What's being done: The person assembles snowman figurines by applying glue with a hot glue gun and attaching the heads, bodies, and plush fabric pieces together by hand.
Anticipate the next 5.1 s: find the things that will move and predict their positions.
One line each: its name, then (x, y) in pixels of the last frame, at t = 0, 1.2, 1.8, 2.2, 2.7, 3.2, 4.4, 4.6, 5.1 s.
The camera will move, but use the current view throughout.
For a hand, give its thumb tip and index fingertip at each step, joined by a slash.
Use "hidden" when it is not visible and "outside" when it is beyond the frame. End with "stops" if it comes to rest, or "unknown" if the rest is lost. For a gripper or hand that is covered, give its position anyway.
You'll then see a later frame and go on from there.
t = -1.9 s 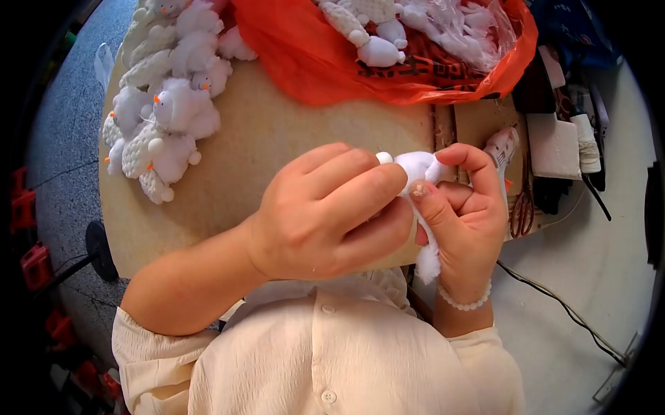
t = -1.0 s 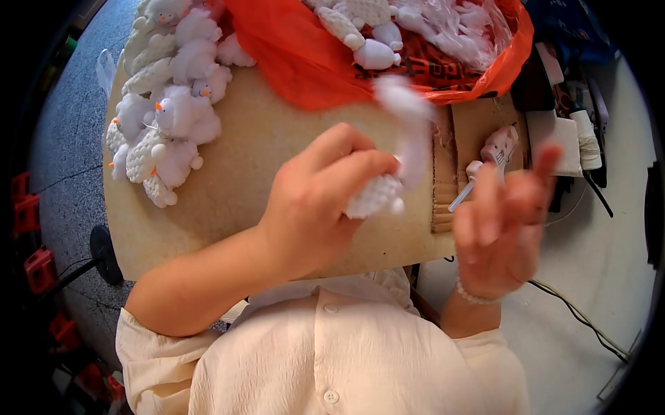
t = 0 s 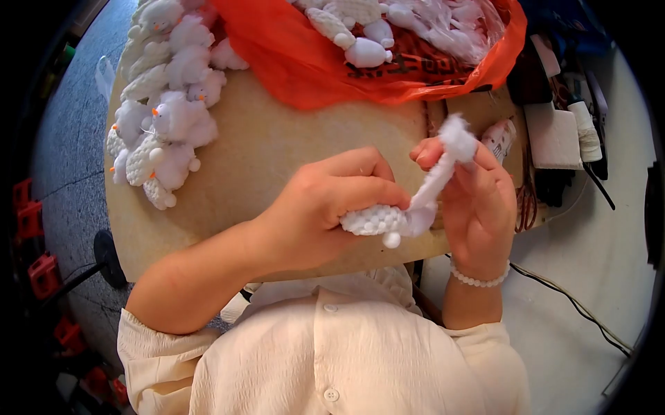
white knitted snowman figurine: (389, 219) (369, 163) (370, 168) (365, 162) (359, 154) (356, 144) (365, 150) stops
white plush fabric strip: (441, 169) (366, 108) (368, 110) (364, 109) (363, 106) (359, 106) (359, 111) stops
white hot glue gun: (498, 145) (486, 226) (470, 213) (473, 214) stops
left hand: (384, 232)/(402, 204) (359, 176)/(371, 139) (351, 176)/(371, 144) (352, 175)/(366, 140) (361, 169)/(361, 134) (355, 161)/(357, 124) (367, 160)/(369, 137) (366, 157)/(369, 137) (365, 152)/(371, 137)
right hand: (464, 159)/(436, 154) (478, 271)/(465, 223) (457, 254)/(450, 217) (467, 256)/(458, 209) (464, 256)/(458, 219) (466, 254)/(457, 212) (478, 250)/(465, 205) (479, 251)/(463, 208) (472, 253)/(458, 209)

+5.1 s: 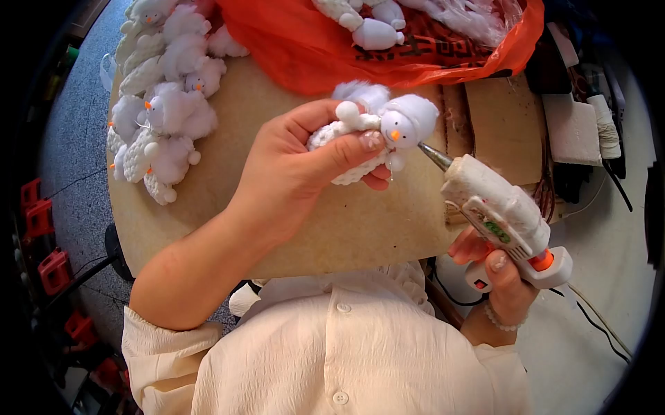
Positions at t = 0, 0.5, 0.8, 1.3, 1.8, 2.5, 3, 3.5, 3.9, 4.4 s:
white knitted snowman figurine: (372, 135) (373, 134) (377, 136) (379, 133) (404, 175) (402, 180) (399, 176) (391, 167) (389, 153) (373, 155)
white plush fabric strip: (362, 94) (358, 98) (355, 102) (357, 97) (390, 119) (456, 161) (452, 174) (452, 160) (451, 150) (442, 149)
white hot glue gun: (499, 211) (489, 208) (483, 211) (515, 206) (508, 138) stops
left hand: (374, 141)/(382, 124) (364, 123)/(385, 122) (368, 129)/(389, 126) (362, 127)/(383, 127) (384, 188)/(389, 167) (379, 191)/(403, 163) (388, 186)/(397, 162) (384, 173)/(403, 148) (395, 158)/(405, 132) (383, 153)/(390, 122)
right hand: (491, 257)/(476, 205) (474, 254)/(466, 214) (462, 256)/(457, 227) (496, 245)/(487, 200) (525, 181)/(539, 152) (472, 163)/(445, 156) (469, 176)/(447, 171) (482, 162)/(448, 152) (476, 153)/(446, 138) (464, 163)/(438, 135)

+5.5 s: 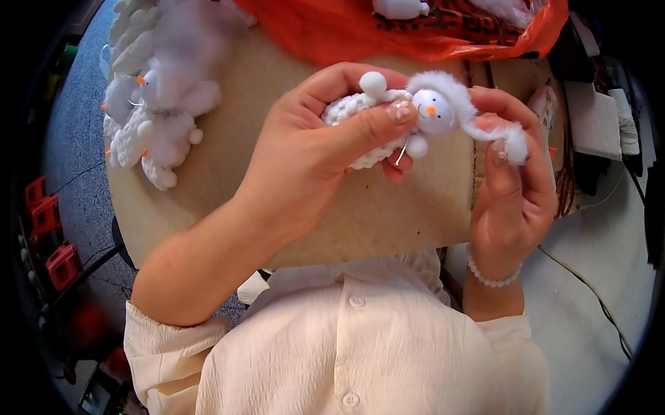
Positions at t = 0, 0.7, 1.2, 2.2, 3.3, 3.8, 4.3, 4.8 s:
white knitted snowman figurine: (391, 117) (403, 140) (402, 132) (394, 132) (420, 148) (440, 189) (430, 175) (449, 153)
white plush fabric strip: (472, 122) (461, 136) (463, 124) (452, 107) (464, 119) (468, 182) (488, 168) (465, 134)
left hand: (405, 106)/(407, 83) (422, 124)/(422, 127) (394, 87)/(406, 122) (379, 76)/(407, 130) (419, 136)/(403, 133) (436, 185)/(429, 168) (391, 95)/(438, 156) (421, 178)/(438, 141)
right hand: (494, 149)/(473, 126) (462, 148)/(447, 114) (471, 162)/(468, 127) (442, 163)/(436, 125) (420, 170)/(456, 91) (421, 198)/(439, 150) (447, 191)/(467, 119) (447, 170)/(458, 129)

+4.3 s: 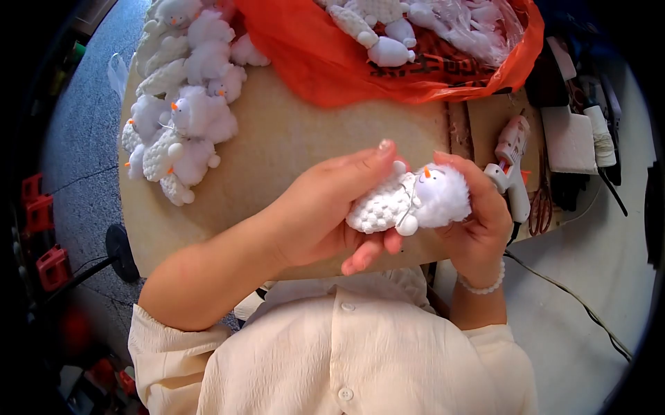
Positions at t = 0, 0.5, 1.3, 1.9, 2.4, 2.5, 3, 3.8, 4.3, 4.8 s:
white knitted snowman figurine: (407, 201) (423, 184) (401, 183) (404, 190) (403, 198) (403, 198) (403, 196) (402, 198) (405, 202) (422, 186)
white plush fabric strip: (453, 194) (436, 167) (414, 175) (415, 181) (412, 196) (412, 197) (414, 188) (413, 192) (416, 195) (435, 177)
white hot glue gun: (509, 161) (509, 161) (509, 160) (487, 235) (488, 218) (490, 220) (487, 232) (535, 174) (516, 156) (516, 156)
left hand: (378, 141)/(414, 186) (401, 203)/(412, 175) (387, 162)/(387, 162) (390, 171)/(389, 168) (394, 180)/(393, 178) (393, 179)/(392, 176) (392, 176)/(393, 176) (390, 171)/(392, 171) (392, 170)/(392, 175) (403, 197)/(420, 181)
right hand: (422, 214)/(438, 156) (422, 197)/(433, 164) (512, 197)/(521, 164) (465, 280)/(480, 241) (468, 255)/(481, 227) (471, 256)/(484, 227) (467, 272)/(481, 238) (512, 192)/(522, 165) (410, 223)/(442, 168) (426, 196)/(445, 159)

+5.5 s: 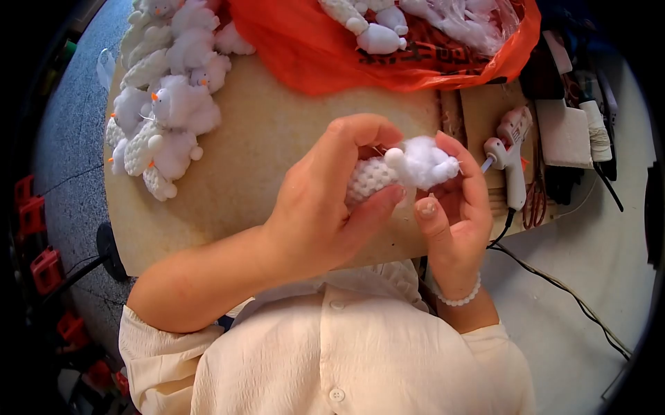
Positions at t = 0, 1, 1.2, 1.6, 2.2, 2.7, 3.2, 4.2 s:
white knitted snowman figurine: (400, 171) (415, 188) (405, 166) (376, 111) (224, 90) (138, 98) stops
white plush fabric strip: (421, 161) (459, 173) (448, 150) (416, 86) (262, 61) (159, 75) stops
white knitted snowman figurine: (359, 26) (359, 26) (359, 26) (359, 26) (359, 26) (470, 85) (408, 156) (379, 111)
left hand: (393, 189)/(389, 137) (417, 222)/(402, 166) (408, 205)/(391, 139) (372, 148)/(352, 103) (256, 19)/outside (437, 97)/(451, 81) (409, 177)/(412, 142) (376, 136)/(366, 93)
right hand: (420, 188)/(439, 143) (453, 196)/(478, 153) (471, 164)/(474, 133) (445, 206)/(435, 181) (465, 234)/(449, 229) (482, 231)/(479, 221) (518, 170)/(520, 157) (457, 139)/(461, 138)

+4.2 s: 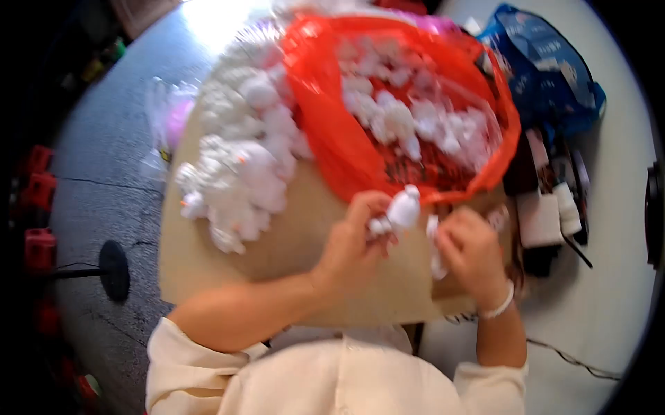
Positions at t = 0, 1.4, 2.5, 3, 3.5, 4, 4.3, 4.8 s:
white hot glue gun: (497, 220) (476, 305) (477, 239) stops
white knitted snowman figurine: (393, 216) (417, 257) (399, 231) (405, 246) (411, 251) stops
white plush fabric strip: (435, 247) (426, 232) (426, 232) (437, 277) (427, 283) (429, 288) (426, 290) (416, 252)
left hand: (390, 235)/(387, 206) (394, 268)/(414, 261) (381, 237)/(392, 228) (387, 257)/(404, 249) (393, 273)/(408, 263) (398, 277)/(401, 269) (394, 275)/(399, 266) (395, 264)/(396, 258)
right hand: (441, 237)/(444, 236) (459, 327)/(468, 311) (440, 267)/(450, 250) (439, 256)/(433, 246) (421, 254)/(428, 227) (421, 260)/(445, 223) (419, 266)/(447, 227) (490, 258)/(505, 218)

